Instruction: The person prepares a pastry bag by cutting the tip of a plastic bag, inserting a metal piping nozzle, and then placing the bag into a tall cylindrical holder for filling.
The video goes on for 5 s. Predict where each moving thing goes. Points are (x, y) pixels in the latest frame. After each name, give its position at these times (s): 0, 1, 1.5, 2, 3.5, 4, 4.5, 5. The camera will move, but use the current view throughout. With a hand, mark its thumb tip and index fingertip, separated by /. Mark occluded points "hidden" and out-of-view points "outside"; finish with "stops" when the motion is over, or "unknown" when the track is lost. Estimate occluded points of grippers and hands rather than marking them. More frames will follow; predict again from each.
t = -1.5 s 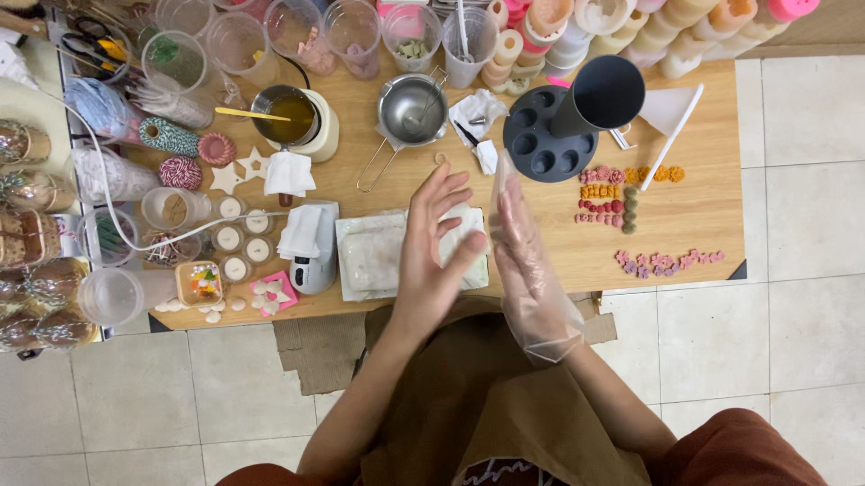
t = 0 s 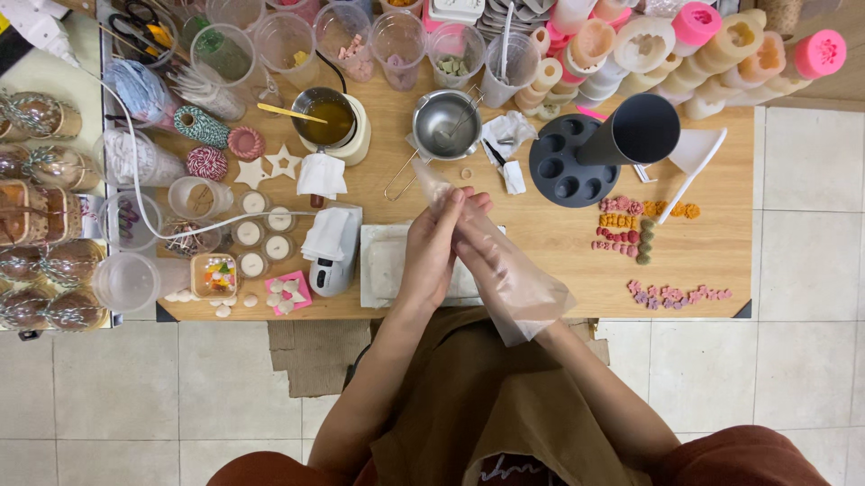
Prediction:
clear plastic piping bag: (503, 267) (333, 260) (349, 240) (352, 237) (355, 243) (360, 252) (365, 254) (404, 236)
black tweezers with white-wrapped handle: (504, 166) (504, 166) (497, 159) (501, 155) (519, 154) (524, 158) (528, 156) (532, 150)
left hand: (453, 194)/(471, 191) (278, 189)/(301, 179) (303, 166)/(324, 164) (309, 163)/(329, 163) (320, 191)/(333, 173) (315, 183)/(337, 177) stops
right hand: (460, 249)/(450, 208) (523, 195)/(526, 189) (496, 178)/(504, 172) (502, 172)/(511, 165) (513, 166)/(526, 168) (528, 169)/(537, 174) (532, 165)/(541, 169) (541, 162)/(548, 174)

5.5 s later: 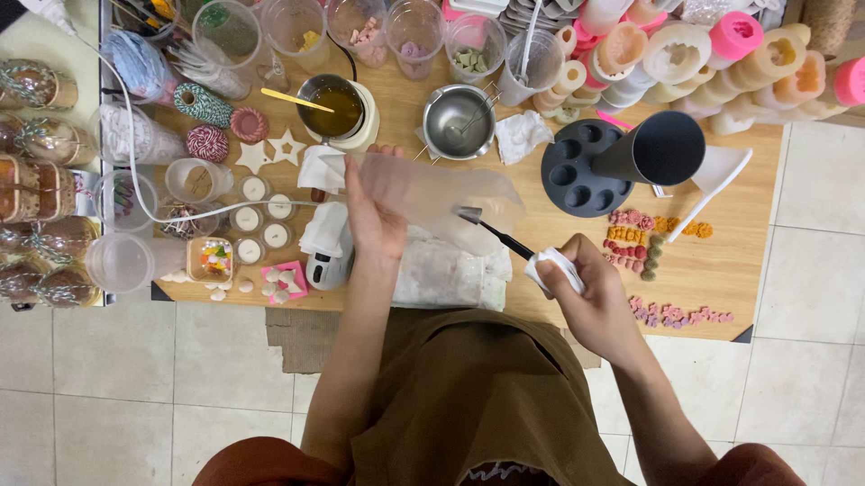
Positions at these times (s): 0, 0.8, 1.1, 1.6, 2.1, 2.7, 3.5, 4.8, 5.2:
clear plastic piping bag: (439, 196) (487, 246) (482, 246) (479, 243) (447, 250) (444, 265) (440, 269) (450, 275) (435, 249)
black tweezers with white-wrapped handle: (532, 257) (458, 212) (457, 218) (453, 214) (475, 278) (537, 286) (538, 172) (533, 151) (540, 161)
metal piping nozzle: (468, 213) (417, 160) (413, 156) (407, 152) (369, 151) (380, 158) (368, 174) (372, 178) (348, 169)
left hand: (346, 161)/(377, 148) (468, 197)/(457, 161) (403, 177)/(427, 143) (408, 171)/(454, 152) (370, 166)/(407, 151) (386, 179)/(409, 153) (361, 177)/(399, 170) (365, 174)/(396, 161) (338, 164)/(368, 150)
right hand: (545, 264)/(557, 276) (479, 230)/(468, 201) (470, 233)/(454, 204) (465, 226)/(448, 207) (485, 285)/(492, 298) (550, 293)/(555, 309) (538, 180)/(550, 187) (530, 154)/(541, 160) (545, 168)/(551, 178)

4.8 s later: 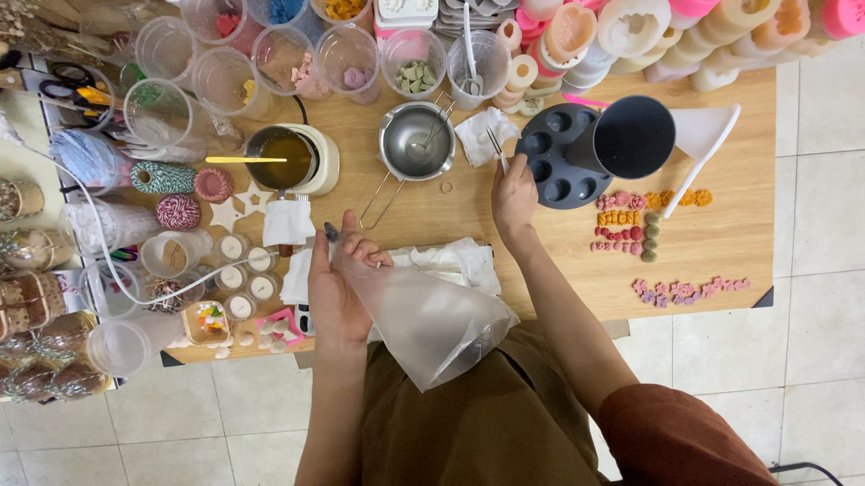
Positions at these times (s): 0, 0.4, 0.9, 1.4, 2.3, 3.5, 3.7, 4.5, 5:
clear plastic piping bag: (426, 317) (407, 291) (403, 249) (426, 273) (480, 323) (480, 348) (482, 346) (429, 302) (396, 354)
black tweezers with white-wrapped handle: (503, 158) (509, 172) (590, 328) (510, 331) (462, 325) (453, 334) (460, 338) (469, 350) (531, 237)
metal piping nozzle: (331, 232) (306, 228) (297, 211) (310, 225) (362, 244) (350, 265) (354, 260) (314, 258) (368, 258)
translucent plastic coupler body: hidden hidden (516, 285) (475, 276) (391, 259) (384, 273) (387, 268) (339, 259) (371, 282)
left hand: (322, 232)/(350, 213) (294, 226)/(319, 209) (281, 205)/(309, 188) (294, 228)/(332, 199) (488, 310)/(396, 215) (453, 326)/(365, 240) (409, 303)/(374, 232) (357, 265)/(376, 218) (358, 275)/(410, 300)
right hand: (500, 161)/(512, 166) (515, 177)/(523, 185) (610, 324)/(618, 332) (526, 325)/(542, 338) (474, 325)/(482, 309) (480, 337)/(487, 314) (485, 340)/(494, 311) (495, 353)/(512, 361) (541, 240)/(536, 239)

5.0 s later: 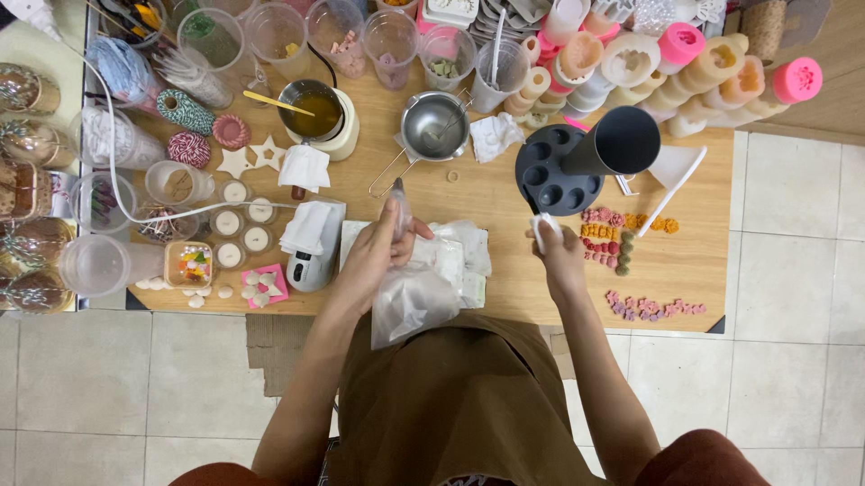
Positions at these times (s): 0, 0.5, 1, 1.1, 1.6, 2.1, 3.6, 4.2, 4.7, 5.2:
clear plastic piping bag: (408, 286) (408, 313) (413, 292) (409, 292) (368, 262) (453, 264) (417, 268) (423, 261) (501, 306) (485, 343)
black tweezers with white-wrapped handle: (537, 215) (504, 151) stops
metal piping nozzle: (397, 188) (403, 211) (436, 200) (433, 202) (386, 221) (487, 235) (550, 288) (558, 282) (563, 272) (543, 252)
translucent plastic coupler body: (396, 212) (404, 235) (426, 224) (423, 225) (375, 245) (463, 255) (509, 302) (514, 298) (521, 294) (516, 280)
translucent plastic coupler ring: (451, 175) (451, 175) (451, 175) (451, 175) (449, 175) (572, 231) (534, 301) (546, 301) (559, 300) (553, 284)
left hand: (387, 199)/(427, 239) (411, 245)/(431, 264) (427, 240)/(425, 266) (424, 243)/(420, 266) (382, 263)/(376, 272) (463, 277)/(442, 280) (496, 325)/(478, 313) (507, 322)/(489, 306) (516, 322)/(518, 310) (514, 303)/(520, 321)
right hand: (544, 221)/(537, 223) (503, 158)/(512, 161) (476, 196)/(477, 170) (463, 196)/(463, 163) (451, 180)/(451, 168) (542, 256)/(556, 224) (528, 305)/(534, 279) (527, 303)/(536, 272) (558, 303)/(525, 266) (558, 284)/(505, 253)

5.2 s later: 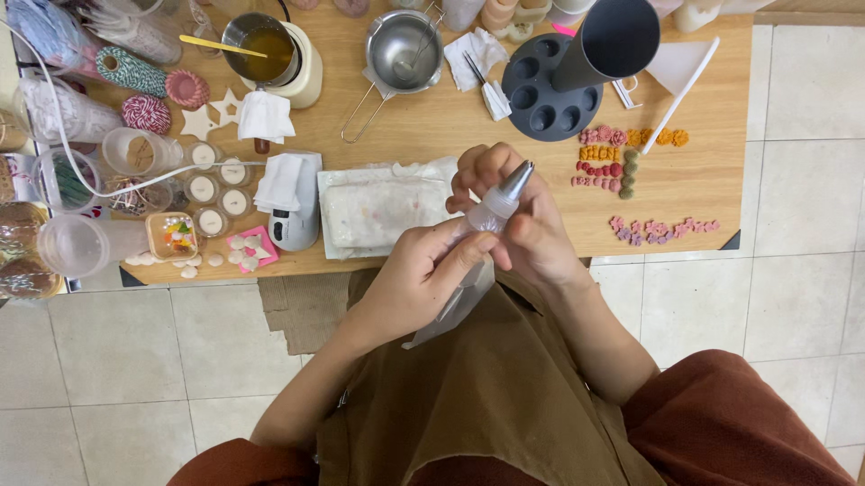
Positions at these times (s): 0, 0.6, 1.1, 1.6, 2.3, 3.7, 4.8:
clear plastic piping bag: (459, 286) (481, 237) (483, 236) (475, 236) (451, 282) (455, 295) (465, 293)
metal piping nozzle: (518, 180) (531, 188) (536, 187) (526, 184) (518, 179) (521, 180) (535, 191)
left hand: (487, 239)/(498, 260) (495, 251)/(485, 243) (497, 250)/(489, 237) (494, 247)/(494, 247) (494, 237)/(497, 256) (484, 226)/(507, 221) (493, 231)/(515, 240)
right hand: (530, 212)/(473, 184) (523, 234)/(497, 196) (537, 223)/(494, 191) (530, 208)/(487, 186) (524, 205)/(480, 185) (522, 215)/(487, 196) (536, 225)/(498, 197)

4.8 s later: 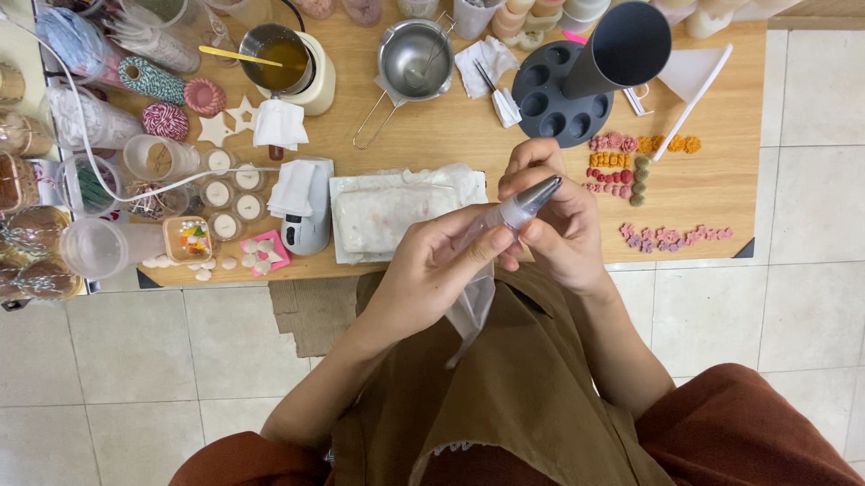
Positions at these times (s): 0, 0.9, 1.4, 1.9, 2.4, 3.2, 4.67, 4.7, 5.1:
clear plastic piping bag: (472, 294) (474, 290) (459, 274) (461, 274) (410, 242) (385, 239) (466, 199) (475, 199) (559, 191)
black tweezers with white-wrapped handle: (496, 92) (496, 92) (496, 92) (496, 92) (504, 100) (501, 105) (489, 110) stops
metal piping nozzle: (541, 193) (524, 190) (498, 178) (483, 174) (392, 141) (362, 136) hidden hidden hidden
translucent plastic coupler body: (503, 220) (497, 219) (477, 209) (465, 205) (390, 178) (360, 174) (400, 120) (399, 122) hidden
translucent plastic coupler ring: (515, 212) (507, 213) (484, 201) (471, 197) (392, 166) (363, 162) (392, 110) (391, 111) hidden
left hand: (500, 233)/(521, 242) (501, 241)/(515, 235) (483, 230)/(483, 211) (478, 218)/(475, 196) (402, 188)/(403, 173) (373, 181)/(377, 169) (384, 122)/(409, 108) (386, 123)/(410, 110) (443, 162)/(497, 187)
right hand: (542, 227)/(504, 200) (520, 231)/(497, 205) (506, 213)/(478, 191) (479, 206)/(460, 192) (495, 124)/(518, 104) (511, 117)/(516, 115) (523, 190)/(527, 178) (535, 187)/(540, 179) (612, 145)/(622, 152)

